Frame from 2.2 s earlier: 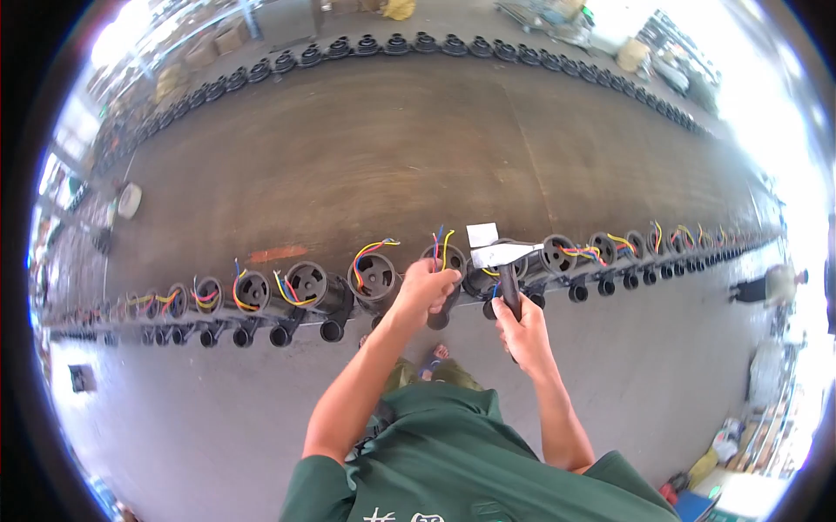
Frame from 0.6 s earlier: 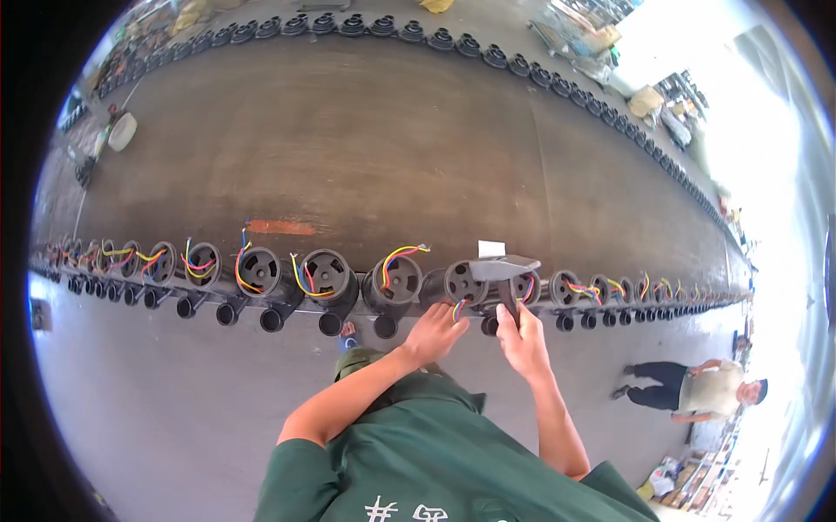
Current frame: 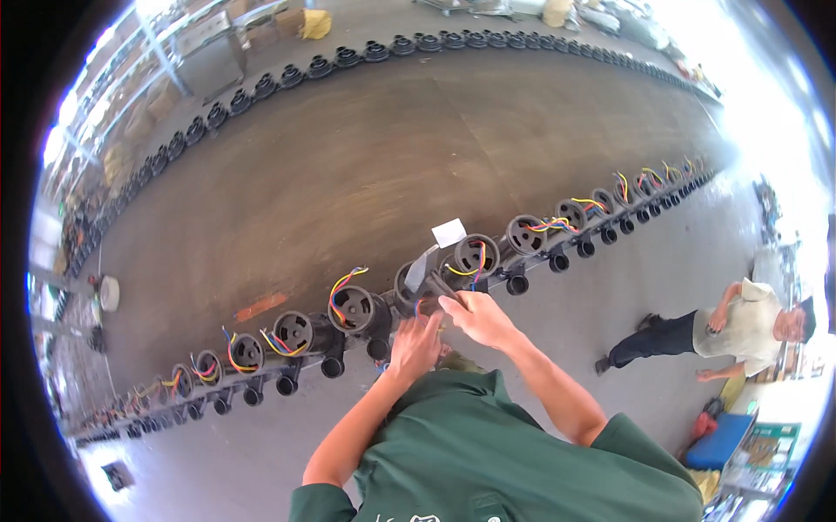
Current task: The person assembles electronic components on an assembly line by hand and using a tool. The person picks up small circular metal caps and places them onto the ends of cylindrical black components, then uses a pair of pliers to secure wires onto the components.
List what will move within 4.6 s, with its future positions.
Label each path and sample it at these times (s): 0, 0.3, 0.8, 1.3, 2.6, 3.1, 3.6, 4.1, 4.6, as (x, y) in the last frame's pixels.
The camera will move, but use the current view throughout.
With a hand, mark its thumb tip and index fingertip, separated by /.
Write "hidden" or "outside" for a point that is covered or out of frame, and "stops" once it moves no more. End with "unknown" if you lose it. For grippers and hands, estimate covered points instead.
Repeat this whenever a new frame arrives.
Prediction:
hammer with dark handle: (435, 281) (528, 248) (503, 260) (504, 256) (502, 262) (500, 256) (501, 255) (500, 252) (466, 268)
red, yellow and blue wire bundle: (419, 307) (424, 299) (434, 282) stops
red, yellow and blue wire bundle: (475, 265) (475, 265) (474, 226) (480, 224) (480, 224) (479, 225) (474, 226) (465, 227) (438, 240)
left hand: (435, 336)/(437, 322) (481, 273)/(468, 268) (468, 225)/(459, 222) (474, 224)/(467, 220) (472, 226)/(463, 223) (470, 228)/(459, 227) (471, 225)/(459, 226) (458, 223)/(440, 227) (431, 235)/(416, 244)
right hand: (445, 302)/(456, 313) (515, 274)/(513, 292) (503, 283)/(510, 294) (507, 276)/(517, 289) (503, 277)/(515, 289) (498, 272)/(508, 288) (507, 273)/(515, 293) (506, 273)/(514, 283) (480, 288)/(487, 288)

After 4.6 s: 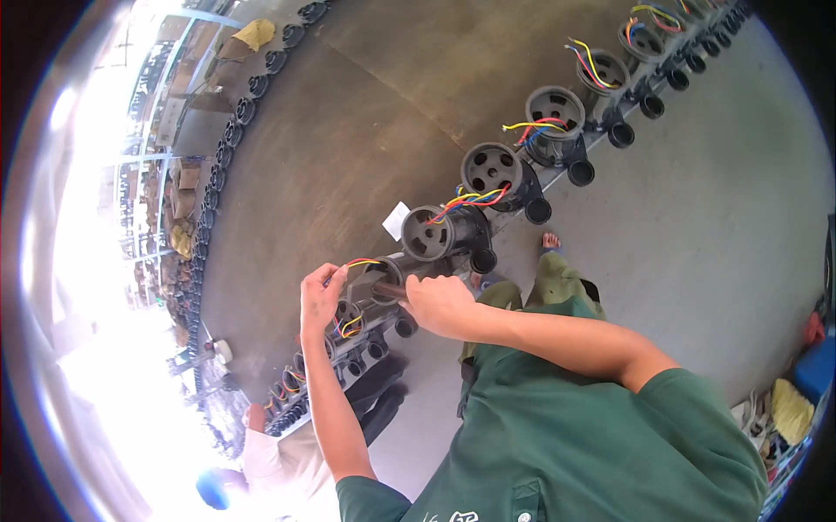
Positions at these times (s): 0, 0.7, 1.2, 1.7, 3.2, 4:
hammer with dark handle: (384, 290) (385, 311) (380, 301) (374, 305) (471, 232) (472, 204)
red, yellow and blue wire bundle: (453, 205) (453, 205) (453, 205) (453, 205) (425, 178) (420, 182)
left hand: (344, 270)/(341, 279) (343, 268)/(341, 277) (350, 268)/(345, 273) (348, 262)/(344, 267) (435, 174)/(444, 176) (432, 170)/(440, 174)
right hand: (405, 306)/(422, 295) (407, 339)/(429, 324) (404, 324)/(422, 314) (402, 328)/(423, 320) (478, 256)/(497, 252) (475, 249)/(499, 252)

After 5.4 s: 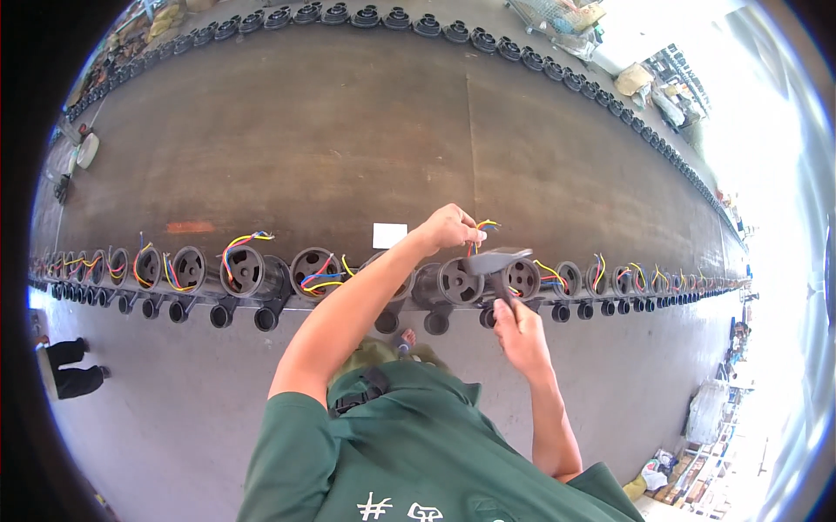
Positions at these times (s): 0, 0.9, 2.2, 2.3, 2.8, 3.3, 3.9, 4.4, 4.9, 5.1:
hammer with dark handle: (498, 278) (474, 289) (538, 317) (557, 316) (555, 290) (571, 275) (554, 278) (545, 282) (567, 293) (592, 304)
red, yellow and blue wire bundle: (477, 236) (470, 238) (490, 270) stops
left hand: (485, 237)/(480, 243) (478, 235)/(470, 238) (488, 260)/(503, 245) (504, 299)/(521, 280) (508, 343)/(511, 316) (522, 297)/(495, 268) (520, 296)/(500, 274) (516, 298)/(497, 276) (529, 339)/(530, 315) (516, 300)/(528, 276)
right hand: (497, 305)/(497, 323) (474, 313)/(479, 323) (531, 340)/(520, 347) (549, 339)/(539, 346) (552, 315)/(545, 326) (562, 300)/(557, 313) (550, 302)/(551, 312) (541, 306)/(541, 313) (566, 314)/(561, 331) (580, 322)/(577, 339)

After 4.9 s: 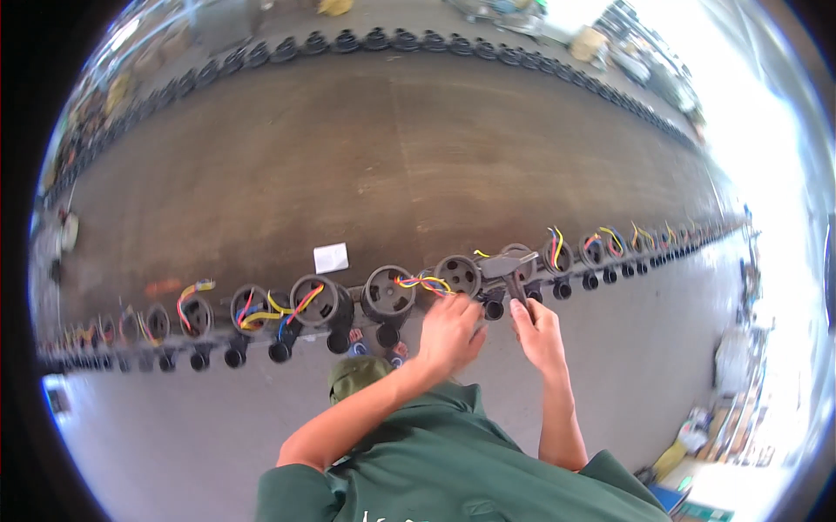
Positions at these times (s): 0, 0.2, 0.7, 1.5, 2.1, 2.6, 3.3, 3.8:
hammer with dark handle: (512, 279) (542, 286) (554, 319) (573, 280) (565, 281) (546, 283) (556, 286) (566, 282)
round gray metal cap: (457, 275) (460, 276) (466, 279) (419, 285) (418, 300) (423, 240) (401, 230) (395, 200)
left hand: (483, 336)/(478, 311) (462, 297)/(468, 269) (461, 297)/(479, 250) (449, 304)/(445, 255) (456, 313)/(444, 268) (464, 252)/(467, 200) (440, 183)/(477, 180) (425, 218)/(411, 201)
right hand: (514, 303)/(515, 321) (531, 309)/(532, 328) (543, 336)/(535, 350) (578, 303)/(574, 316) (567, 305)/(564, 315) (554, 308)/(550, 318) (559, 312)/(557, 322) (568, 308)/(565, 318)

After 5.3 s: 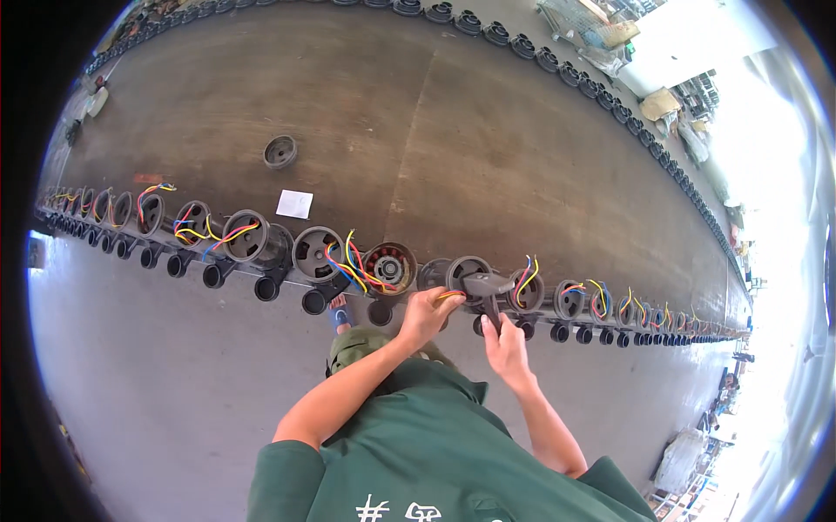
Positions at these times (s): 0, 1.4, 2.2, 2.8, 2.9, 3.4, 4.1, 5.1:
hammer with dark handle: (490, 299) (482, 279) (543, 296) (551, 295) (535, 300) (531, 295) (570, 313) (598, 305)
red, yellow and blue wire bundle: (449, 296) (429, 289) (439, 285) stops
left hand: (461, 299)/(456, 302) (436, 290)/(431, 295) (495, 321)/(466, 279) (506, 308)/(489, 268) (507, 306)/(491, 266) (506, 308)/(492, 270) (502, 335)/(477, 306) (547, 266)/(549, 256)
right hand: (491, 317)/(494, 328) (486, 305)/(482, 319) (541, 318)/(538, 331) (536, 317)/(535, 324) (531, 317)/(532, 327) (529, 317)/(528, 332) (562, 334)/(553, 346) (583, 325)/(578, 334)

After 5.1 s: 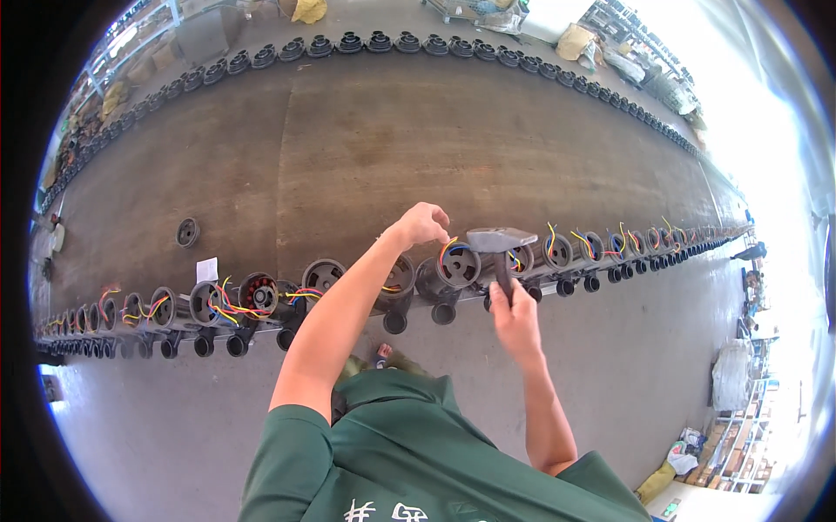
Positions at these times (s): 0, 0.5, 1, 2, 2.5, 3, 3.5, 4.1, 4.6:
hammer with dark handle: (503, 258) (508, 256) (478, 273) (474, 280) (449, 272) (549, 257) (540, 259) (536, 261) (533, 267)
red, yellow and blue wire bundle: (503, 248) (503, 248) (503, 248) (503, 248) (503, 248) (501, 260) (499, 273) stops
left hand: (443, 238)/(445, 227) (410, 215)/(418, 208) (456, 337)/(458, 333) (465, 317)/(461, 297) (437, 303)/(435, 300) (498, 284)/(490, 264) (510, 284)/(488, 288) (516, 279)/(496, 294) (518, 278)/(498, 296)
right hand: (489, 288)/(493, 299) (491, 287)/(493, 298) (478, 294)/(484, 306) (474, 303)/(481, 313) (462, 300)/(467, 301) (558, 289)/(550, 285) (548, 282)/(546, 287) (537, 284)/(543, 287) (538, 279)/(544, 287)

